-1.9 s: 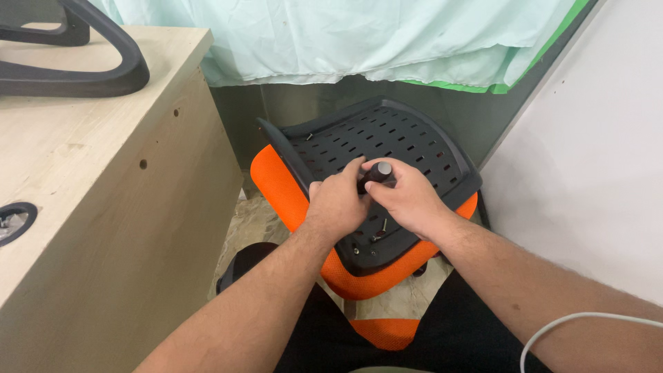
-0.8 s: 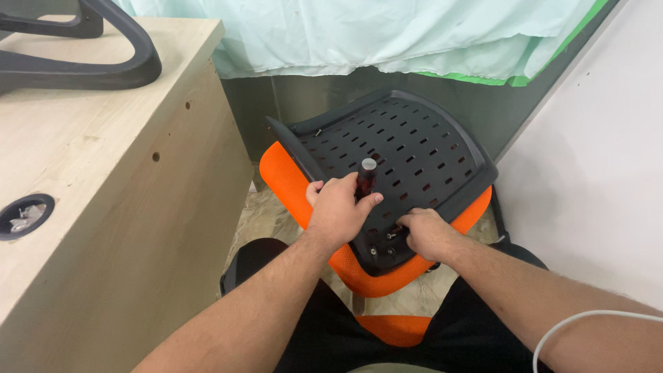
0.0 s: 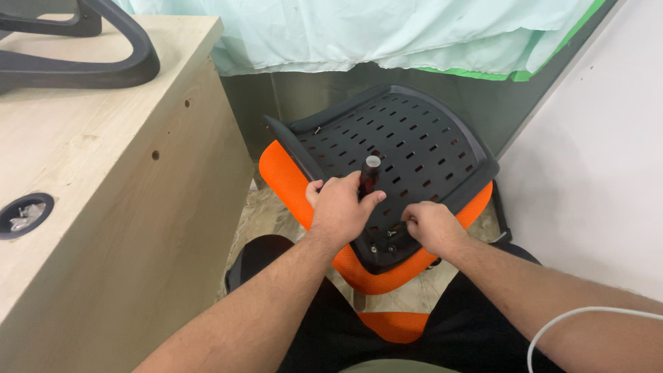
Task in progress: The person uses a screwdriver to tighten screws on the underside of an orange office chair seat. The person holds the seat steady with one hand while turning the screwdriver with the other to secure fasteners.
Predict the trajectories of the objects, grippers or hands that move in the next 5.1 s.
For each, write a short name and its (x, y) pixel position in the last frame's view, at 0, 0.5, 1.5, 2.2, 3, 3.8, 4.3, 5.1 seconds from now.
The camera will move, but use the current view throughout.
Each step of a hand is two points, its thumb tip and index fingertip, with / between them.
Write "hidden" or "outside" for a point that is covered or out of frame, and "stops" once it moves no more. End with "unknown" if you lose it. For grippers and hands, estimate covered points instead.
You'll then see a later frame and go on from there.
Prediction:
screwdriver with dark red handle: (370, 176) (376, 182) (383, 184) (387, 187) (394, 196) (436, 189) (441, 194) (433, 193)
small silver screw: (404, 224) (400, 238) (397, 242) (396, 238) (416, 252) stops
left hand: (382, 195)/(366, 197) (388, 200)/(372, 198) (393, 201)/(375, 200) (395, 204)/(380, 201) (382, 212)/(379, 202) (380, 254)/(382, 252) (386, 242)/(389, 244) (386, 240)/(389, 239)
right hand: (411, 222)/(407, 220) (405, 241)/(399, 238) (403, 245)/(407, 246) (400, 241)/(409, 249) (388, 209)/(380, 188) (429, 192)/(442, 173) (436, 193)/(447, 175) (422, 198)/(430, 169)

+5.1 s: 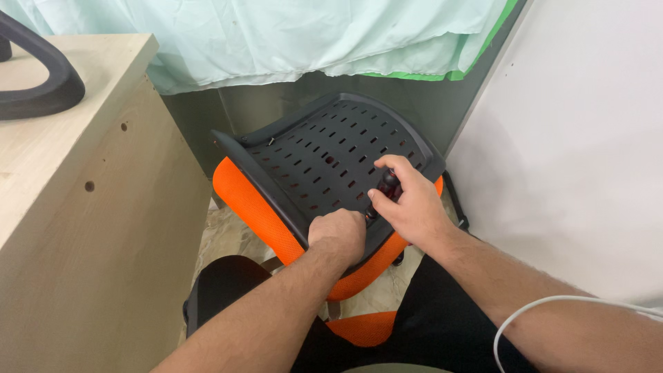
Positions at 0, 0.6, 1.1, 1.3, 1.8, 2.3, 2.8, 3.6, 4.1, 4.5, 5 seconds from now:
screwdriver with dark red handle: (385, 191) (370, 192) (367, 189) (368, 189) (368, 197) (366, 196) (366, 190) (367, 193) (364, 191) (365, 193) (369, 191)
left hand: (347, 241)/(351, 240) (367, 216)/(353, 204) (366, 213)/(358, 206) (374, 219)/(358, 205) (373, 218)/(360, 205) (375, 220)/(361, 205) (375, 210)/(366, 200) (376, 211)/(358, 202) (375, 209)/(366, 199) (375, 214)/(358, 203) (370, 204)/(364, 195)
right hand: (375, 196)/(380, 168) (379, 178)/(364, 149) (378, 186)/(365, 159) (373, 185)/(364, 159) (366, 185)/(357, 162) (367, 174)/(360, 166) (373, 172)/(358, 165) (363, 175)/(361, 163) (372, 175)/(358, 164) (367, 180)/(361, 169) (378, 175)/(367, 155)

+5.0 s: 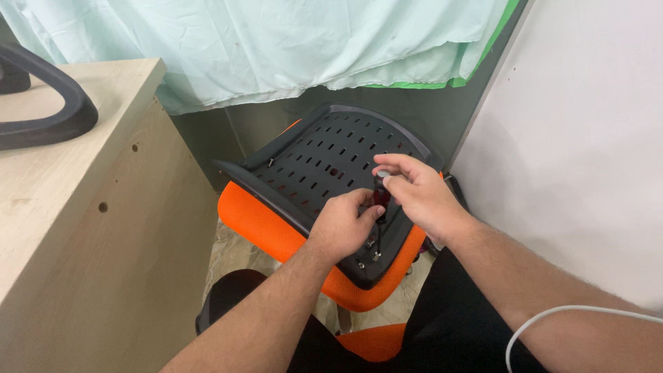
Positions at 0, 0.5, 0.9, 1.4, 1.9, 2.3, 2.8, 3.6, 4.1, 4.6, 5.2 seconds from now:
screwdriver with dark red handle: (381, 197) (379, 198) (380, 198) (382, 198) (383, 196) (383, 195) (382, 196) (382, 198) (384, 195) (356, 204) (342, 205)
left hand: (383, 210)/(375, 201) (386, 217)/(370, 213) (388, 213)/(374, 210) (391, 217)/(373, 209) (391, 210)/(384, 202) (392, 214)/(379, 204) (390, 214)/(376, 208) (384, 215)/(373, 209) (352, 193)/(340, 192) (314, 204)/(269, 186) (312, 199)/(298, 206)
right hand: (389, 181)/(377, 162) (378, 183)/(378, 173) (379, 182)/(375, 167) (383, 181)/(378, 174) (389, 179)/(375, 167) (387, 183)/(377, 173) (383, 183)/(384, 175) (380, 187)/(375, 174) (375, 197)/(373, 180) (340, 215)/(338, 209) (330, 213)/(322, 210)

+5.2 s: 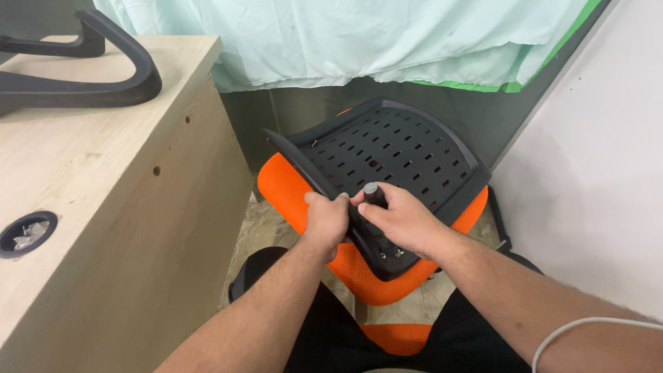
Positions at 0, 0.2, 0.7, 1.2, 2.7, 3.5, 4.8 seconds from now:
screwdriver with dark red handle: (375, 201) (378, 200) (405, 191) (414, 198) (411, 197) (410, 199) (418, 199)
left hand: (345, 192)/(329, 197) (347, 190)/(332, 196) (345, 193)/(316, 181) (411, 226)/(406, 203) (417, 214)/(406, 203) (417, 218)/(404, 195) (419, 215)/(411, 200)
right hand: (362, 207)/(354, 203) (365, 206)/(355, 202) (386, 195)/(389, 189) (415, 187)/(406, 170) (415, 182)/(415, 174) (415, 184)/(408, 177) (420, 181)/(417, 176)

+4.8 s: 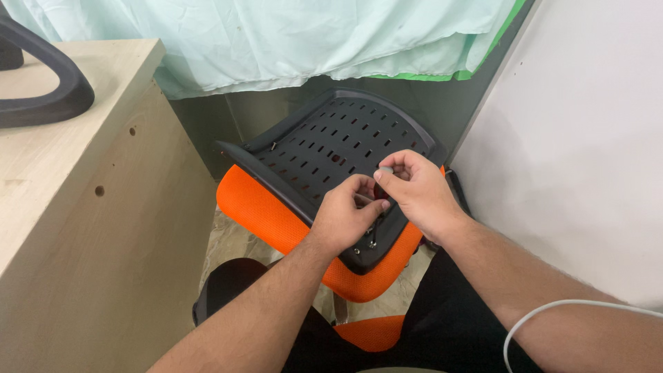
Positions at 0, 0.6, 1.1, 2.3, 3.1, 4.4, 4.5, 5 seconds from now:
left hand: (383, 207)/(375, 192) (386, 205)/(373, 188) (387, 203)/(378, 184) (380, 199)/(377, 184) (384, 201)/(377, 188) (381, 201)/(378, 184) (381, 199)/(377, 175) (385, 206)/(372, 181)

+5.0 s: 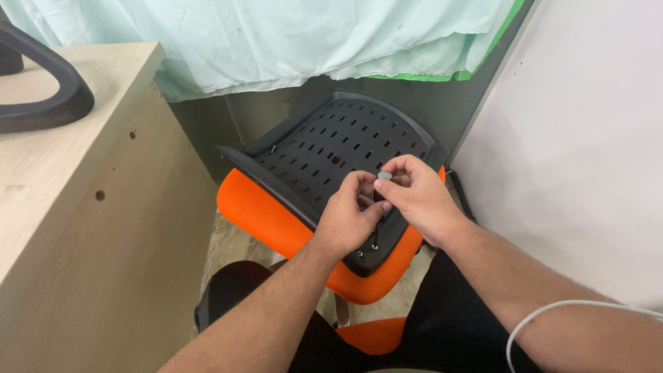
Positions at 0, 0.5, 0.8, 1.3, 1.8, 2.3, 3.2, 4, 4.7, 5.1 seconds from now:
left hand: (386, 207)/(373, 182) (390, 208)/(368, 174) (391, 206)/(364, 165) (383, 198)/(366, 159) (389, 203)/(367, 166) (391, 204)/(367, 163) (394, 216)/(373, 180) (384, 208)/(372, 182) (368, 210)/(364, 199) (346, 219)/(325, 210)
right hand: (379, 181)/(380, 174) (382, 177)/(377, 170) (383, 179)/(375, 171) (390, 176)/(377, 162) (381, 180)/(380, 167) (384, 177)/(374, 168) (393, 192)/(371, 180) (386, 193)/(378, 167) (384, 190)/(382, 159) (391, 179)/(388, 166)

